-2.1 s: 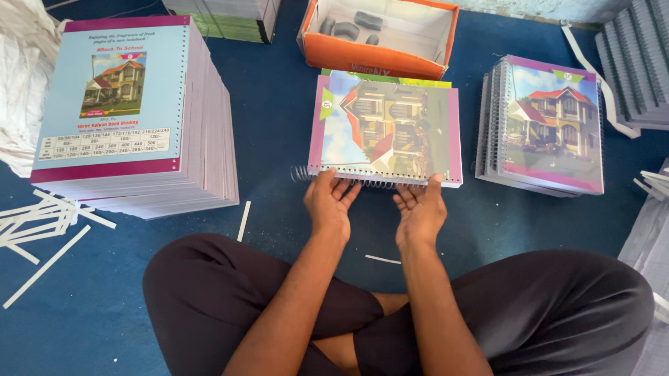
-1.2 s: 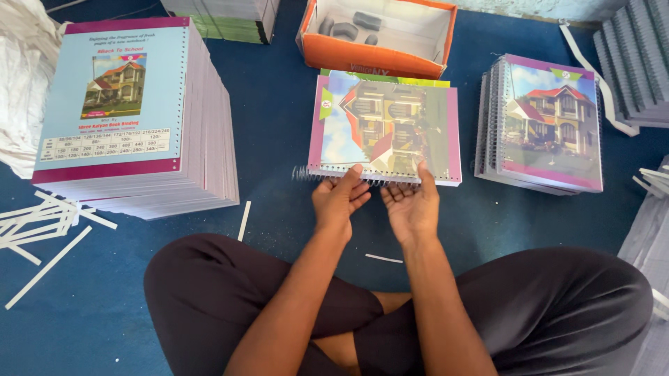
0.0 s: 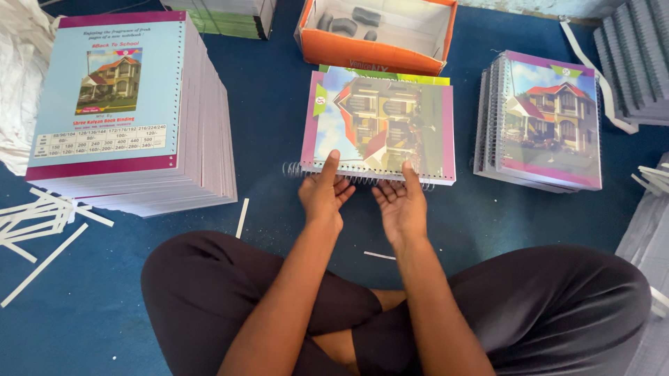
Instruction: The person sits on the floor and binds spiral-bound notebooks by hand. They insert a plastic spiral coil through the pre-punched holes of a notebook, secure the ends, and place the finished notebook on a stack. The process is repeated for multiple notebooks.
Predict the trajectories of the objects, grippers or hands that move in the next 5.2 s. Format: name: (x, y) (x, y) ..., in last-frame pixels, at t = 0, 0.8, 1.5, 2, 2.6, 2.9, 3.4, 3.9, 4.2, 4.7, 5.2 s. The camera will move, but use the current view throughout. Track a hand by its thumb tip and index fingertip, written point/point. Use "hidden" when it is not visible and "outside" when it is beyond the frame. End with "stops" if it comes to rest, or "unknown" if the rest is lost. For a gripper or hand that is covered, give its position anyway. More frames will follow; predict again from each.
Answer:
left hand: (335, 155)/(337, 168) (326, 154)/(327, 174) (324, 156)/(332, 172) (331, 161)/(333, 161) (316, 161)/(328, 161) (328, 160)/(329, 171) (341, 166)/(338, 167) (327, 165)/(330, 162) (329, 157)/(331, 174) (337, 163)/(333, 174) (334, 162)/(335, 165)
right hand: (408, 167)/(396, 171) (402, 174)/(400, 172) (434, 178)/(413, 172) (437, 169)/(416, 176) (411, 165)/(403, 174) (410, 173)/(405, 168) (413, 164)/(395, 168) (396, 164)/(392, 179) (391, 176)/(391, 171) (431, 172)/(409, 173) (446, 175)/(425, 172)

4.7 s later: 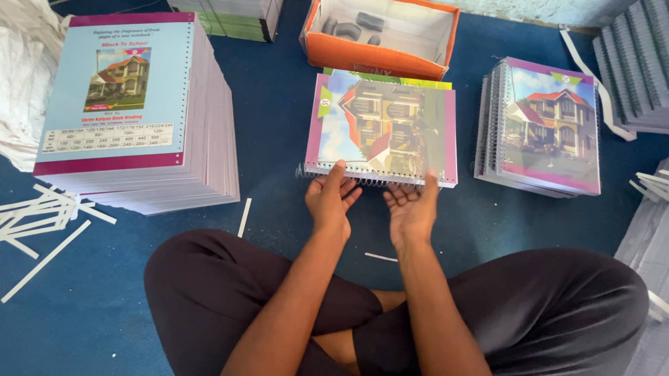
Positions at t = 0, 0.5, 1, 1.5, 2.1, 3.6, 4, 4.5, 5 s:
left hand: (340, 165)/(337, 175) (337, 164)/(338, 167) (342, 169)/(339, 164) (343, 163)/(342, 169) (337, 165)/(342, 163) (328, 162)/(333, 169) (324, 161)/(331, 164) (318, 163)/(326, 162) (320, 165)/(324, 161)
right hand: (434, 174)/(412, 175) (449, 178)/(427, 175) (447, 173)/(424, 181) (414, 174)/(413, 179) (407, 169)/(404, 177) (418, 168)/(406, 173) (451, 179)/(431, 175) stops

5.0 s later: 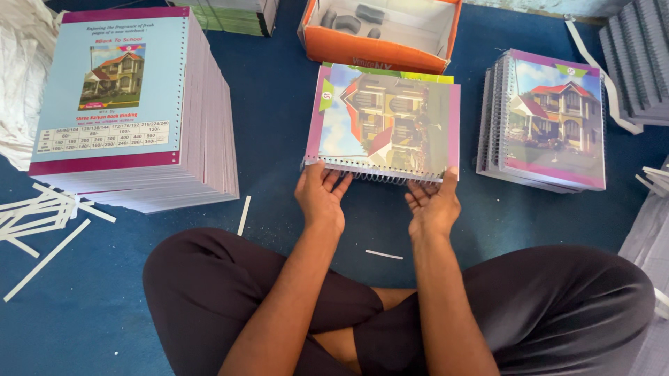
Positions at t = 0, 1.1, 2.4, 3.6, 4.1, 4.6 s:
left hand: (318, 161)/(322, 157) (316, 157)/(325, 154) (331, 155)/(332, 159) (331, 157)/(335, 160) (324, 157)/(332, 160) (342, 161)/(347, 161)
right hand: (455, 171)/(431, 174) (422, 163)/(415, 176) (414, 165)/(409, 173) (459, 174)/(438, 174) stops

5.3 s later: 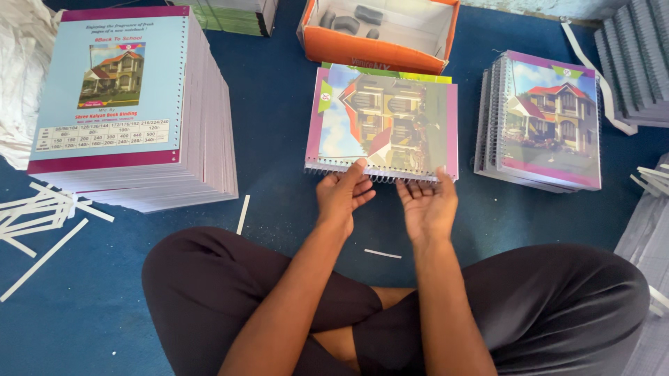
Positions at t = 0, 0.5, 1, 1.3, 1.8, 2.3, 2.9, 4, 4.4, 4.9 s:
purple notebook with house cover: (383, 123) (382, 124) (382, 124) (379, 122) (379, 122) (384, 109) (394, 152) (378, 161) (371, 151) (370, 151)
clear plastic spiral coil: (380, 175) (381, 176) (382, 177) (379, 175) (379, 168) (387, 137) (400, 124) (380, 139) (380, 128) (377, 129)
left hand: (362, 162)/(360, 172) (360, 166)/(360, 172) (380, 178)/(376, 171) (369, 169)/(369, 174) (315, 140)/(313, 132) (321, 138)/(312, 114) (313, 140)/(298, 121) (321, 154)/(284, 111) (459, 162)/(471, 127) (458, 154)/(464, 137)
right hand: (442, 170)/(427, 168) (435, 165)/(413, 170) (417, 162)/(407, 171) (440, 173)/(430, 174) (455, 161)/(460, 146) (453, 150)/(464, 128) (488, 145)/(497, 127) (440, 164)/(448, 141) (445, 163)/(448, 145) (477, 149)/(469, 146)

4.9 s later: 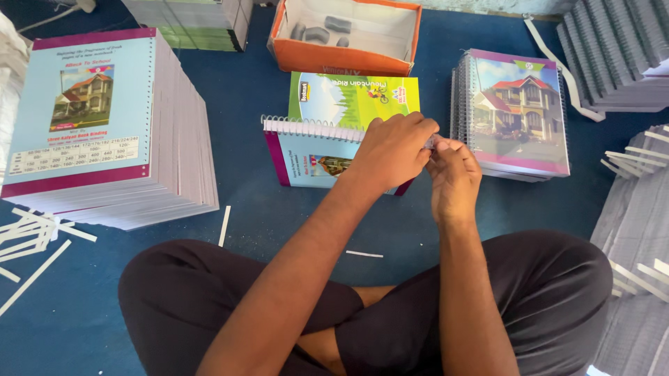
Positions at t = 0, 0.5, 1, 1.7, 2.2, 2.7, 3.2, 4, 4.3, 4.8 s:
left hand: (426, 150)/(430, 134) (429, 153)/(427, 140) (430, 151)/(424, 133) (430, 151)/(433, 142) (431, 150)/(433, 147) (428, 150)/(433, 133) (426, 153)/(426, 139) (419, 149)/(424, 134) (425, 153)/(421, 137) (422, 144)/(417, 137)

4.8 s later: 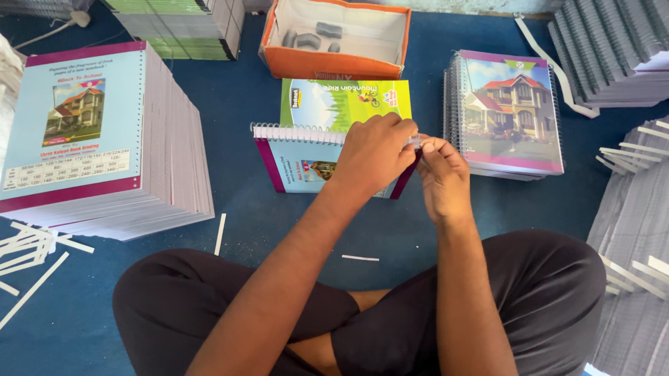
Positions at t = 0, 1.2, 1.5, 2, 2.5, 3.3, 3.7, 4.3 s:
purple notebook with house cover: (333, 159) (333, 159) (334, 159) (336, 160) (339, 159) (362, 157) (375, 141) (366, 169)
clear plastic spiral coil: (337, 135) (335, 134) (335, 134) (338, 134) (338, 135) (361, 128) (359, 117) (361, 158)
left hand: (411, 145)/(407, 138) (409, 144)/(402, 143) (410, 152)/(403, 137) (409, 146)/(408, 135) (351, 150)/(351, 135) (361, 144)/(355, 129) (384, 115)/(365, 90) (361, 138)/(380, 129)
right hand: (429, 146)/(422, 143) (421, 149)/(421, 156) (421, 147)/(420, 152) (425, 146)/(421, 149) (396, 161)/(410, 134) (468, 141)/(483, 135) (405, 143)/(377, 135) (376, 159)/(358, 166)

